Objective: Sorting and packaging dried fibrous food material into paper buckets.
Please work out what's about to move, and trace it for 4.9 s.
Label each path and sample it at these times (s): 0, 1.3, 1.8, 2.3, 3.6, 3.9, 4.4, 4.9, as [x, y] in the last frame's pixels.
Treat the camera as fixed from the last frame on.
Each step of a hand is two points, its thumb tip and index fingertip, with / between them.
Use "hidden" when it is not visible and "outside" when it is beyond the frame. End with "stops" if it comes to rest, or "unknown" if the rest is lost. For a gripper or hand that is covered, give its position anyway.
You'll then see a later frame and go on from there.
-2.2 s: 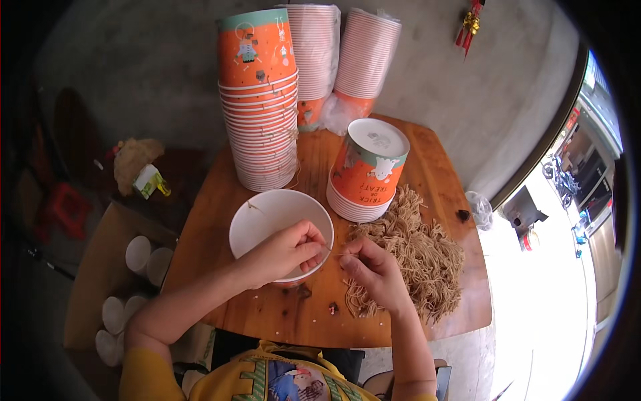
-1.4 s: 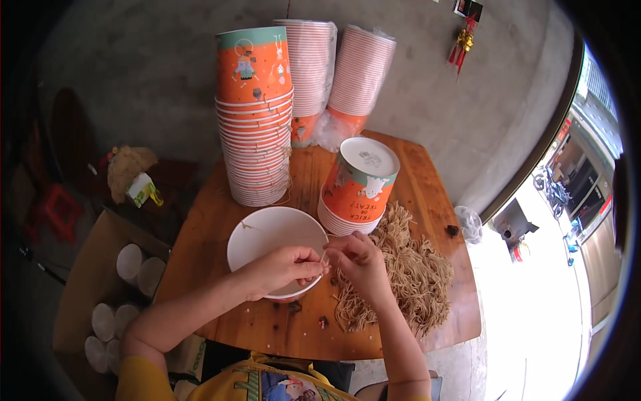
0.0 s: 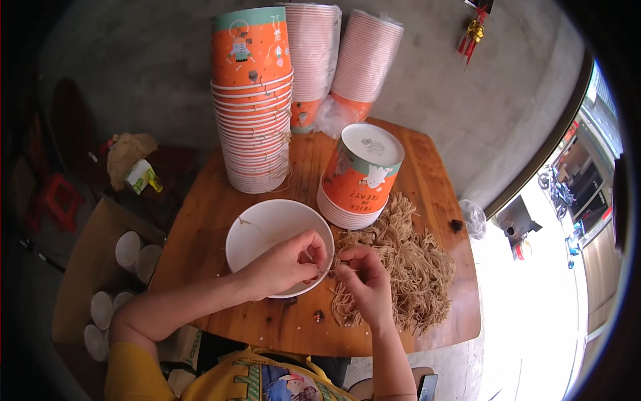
orange Halloween paper bucket: [278, 245] [292, 228] stops
left hand: [319, 274]/[322, 263] [318, 267]/[319, 258] [317, 267]/[314, 256] [321, 265]/[318, 246] [318, 267]/[322, 253] [320, 266]/[322, 262] stops
right hand: [340, 264]/[344, 256] [327, 270]/[332, 266] [325, 273]/[331, 269] [336, 270]/[343, 266] [334, 273]/[336, 270] [336, 276]/[339, 272] [337, 280]/[340, 274] [330, 277]/[336, 274]

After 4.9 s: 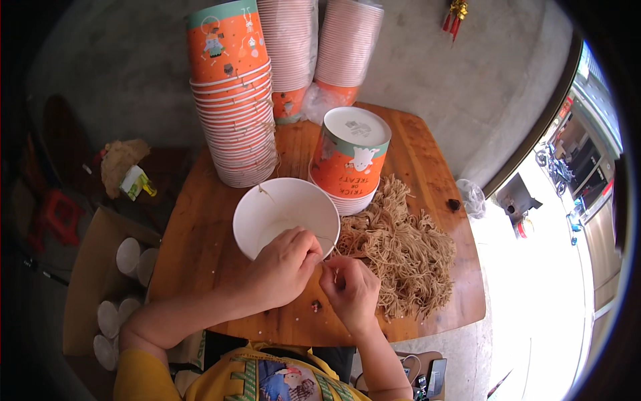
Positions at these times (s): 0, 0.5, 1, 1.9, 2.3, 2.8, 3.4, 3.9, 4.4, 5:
orange Halloween paper bucket: [286, 220] [296, 225] [297, 225] [302, 224] [267, 242] [178, 12] [230, 36] stops
orange Halloween paper bucket: [350, 153] [350, 153] [350, 153] [350, 153] [350, 153] [350, 153] [350, 153] [350, 153] [349, 153] [347, 167]
piece of tan twine: [324, 261] [327, 264] [285, 248] [295, 243] hidden hidden hidden hidden hidden hidden
left hand: [316, 256]/[314, 253] [303, 277]/[298, 269] [281, 261]/[273, 258] [279, 261]/[272, 259] [242, 230]/[245, 224] [79, 28]/outside [214, 25]/[202, 6] [188, 86]/[181, 73] [327, 193]/[314, 164] [294, 197]/[298, 157]
right hand: [328, 267]/[333, 264] [352, 266]/[350, 258] [293, 253]/[297, 248] [309, 236]/[314, 236] [315, 251]/[318, 225] [285, 3]/[295, 21] [285, 58]/[286, 63] [334, 153]/[346, 115] [339, 132]/[349, 118] [412, 206]/[419, 168]

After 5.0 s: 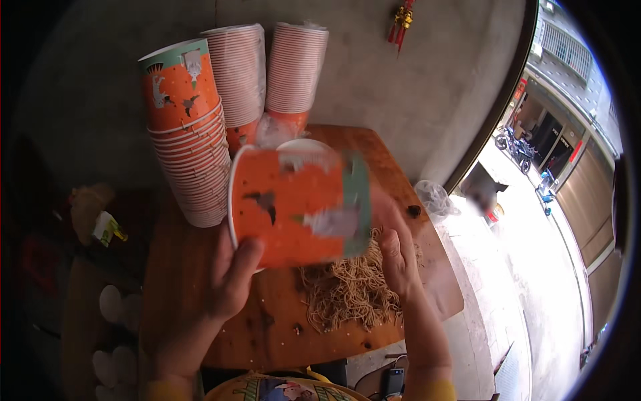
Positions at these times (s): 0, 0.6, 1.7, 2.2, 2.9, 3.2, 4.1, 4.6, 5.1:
orange Halloween paper bucket: [298, 208] [243, 268] [253, 270] [246, 275] [229, 285] [234, 286] [239, 286] stops
piece of tan twine: hidden hidden [294, 338] [295, 299] [255, 312] [260, 311] [290, 313] [292, 296] [286, 294]
left hand: [256, 239]/[254, 200] [279, 320]/[275, 283] [284, 347]/[289, 340] [259, 294]/[260, 271] [244, 311]/[251, 285] [254, 317]/[261, 294] [272, 280]/[271, 285] [285, 298]/[290, 297] [284, 299]/[285, 296]
right hand: [364, 231]/[368, 192] [307, 307]/[305, 299] [294, 344]/[294, 338] [299, 302]/[300, 302] [263, 307]/[268, 305] [271, 307]/[275, 305] [297, 326]/[300, 322] [299, 296]/[291, 294] [289, 294]/[277, 292]

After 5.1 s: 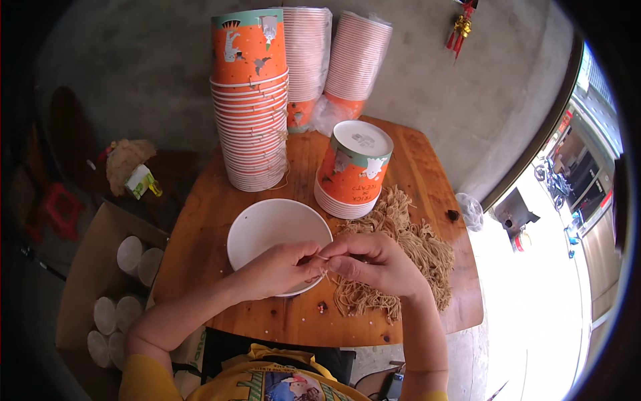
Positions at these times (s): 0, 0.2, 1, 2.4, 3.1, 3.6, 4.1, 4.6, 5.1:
orange Halloween paper bucket: [278, 243] [280, 243] [289, 245] [294, 238] stops
piece of tan twine: [324, 263] [321, 257] [343, 269] [336, 272] stops
left hand: [318, 270]/[318, 268] [327, 266]/[328, 266] [338, 266]/[341, 265] [326, 275]/[331, 263] [330, 273]/[333, 260] [329, 275]/[335, 251] [327, 278]/[334, 253] [329, 276]/[332, 253] [329, 274]/[330, 254]
right hand: [331, 259]/[318, 256] [328, 238]/[313, 241] [328, 281]/[339, 284] [340, 276]/[347, 274] [336, 277]/[344, 275] [342, 274]/[341, 276] [337, 278]/[340, 280] [337, 277]/[343, 276] [336, 279]/[343, 272]

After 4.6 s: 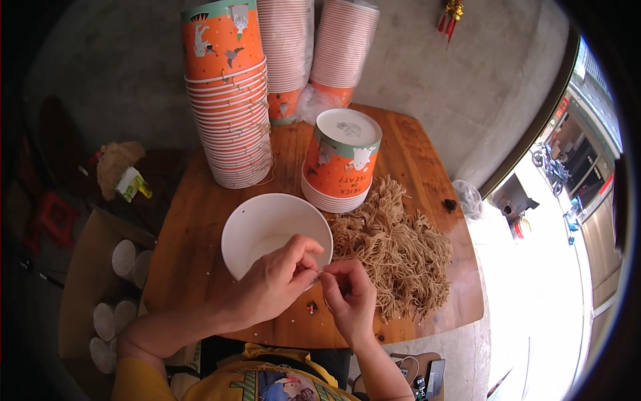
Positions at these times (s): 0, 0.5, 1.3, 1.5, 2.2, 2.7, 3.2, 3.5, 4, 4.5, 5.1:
piece of tan twine: [320, 273] [320, 273] [323, 275] [321, 275] [324, 278] stops
left hand: [314, 275]/[316, 251] [314, 273]/[313, 252] [317, 277]/[322, 260] [315, 274]/[319, 257] [317, 275]/[319, 255] [322, 282]/[325, 275] [319, 282]/[320, 276] [321, 279]/[318, 271] [321, 279]/[322, 274] [319, 280]/[311, 274] [319, 282]/[313, 275]

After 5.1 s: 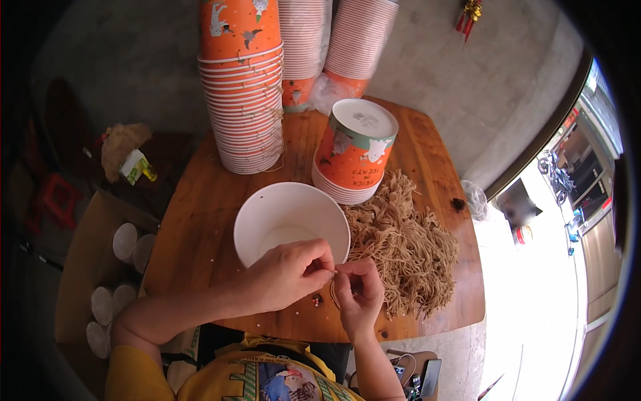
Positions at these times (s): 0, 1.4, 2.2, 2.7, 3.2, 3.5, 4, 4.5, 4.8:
left hand: [328, 276]/[322, 269] [328, 275]/[323, 267] [324, 272]/[323, 261] [328, 263]/[327, 257] [326, 262]/[323, 258] [327, 263]/[325, 259] [323, 265]/[320, 263] stops
right hand: [339, 274]/[341, 267] [336, 274]/[342, 266] [340, 271]/[346, 266] [336, 276]/[343, 276] [328, 278]/[341, 266] [328, 273]/[338, 265] [329, 280]/[338, 274] [336, 280]/[337, 277] [336, 284]/[335, 281]

